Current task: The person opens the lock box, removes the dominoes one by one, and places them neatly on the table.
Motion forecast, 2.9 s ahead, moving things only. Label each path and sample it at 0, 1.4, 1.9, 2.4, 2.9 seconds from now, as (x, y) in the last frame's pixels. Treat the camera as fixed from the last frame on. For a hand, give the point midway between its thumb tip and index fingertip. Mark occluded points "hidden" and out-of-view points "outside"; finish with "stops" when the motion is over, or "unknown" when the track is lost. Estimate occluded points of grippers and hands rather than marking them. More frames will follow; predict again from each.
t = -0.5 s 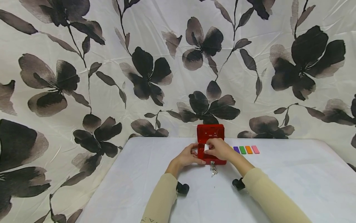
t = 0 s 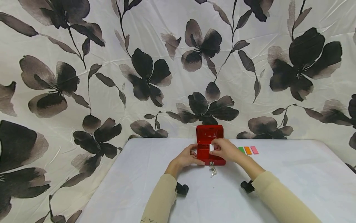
white domino: (212, 147) (245, 149) (260, 148) stops
right hand: (205, 149) (237, 150) (252, 150) stops

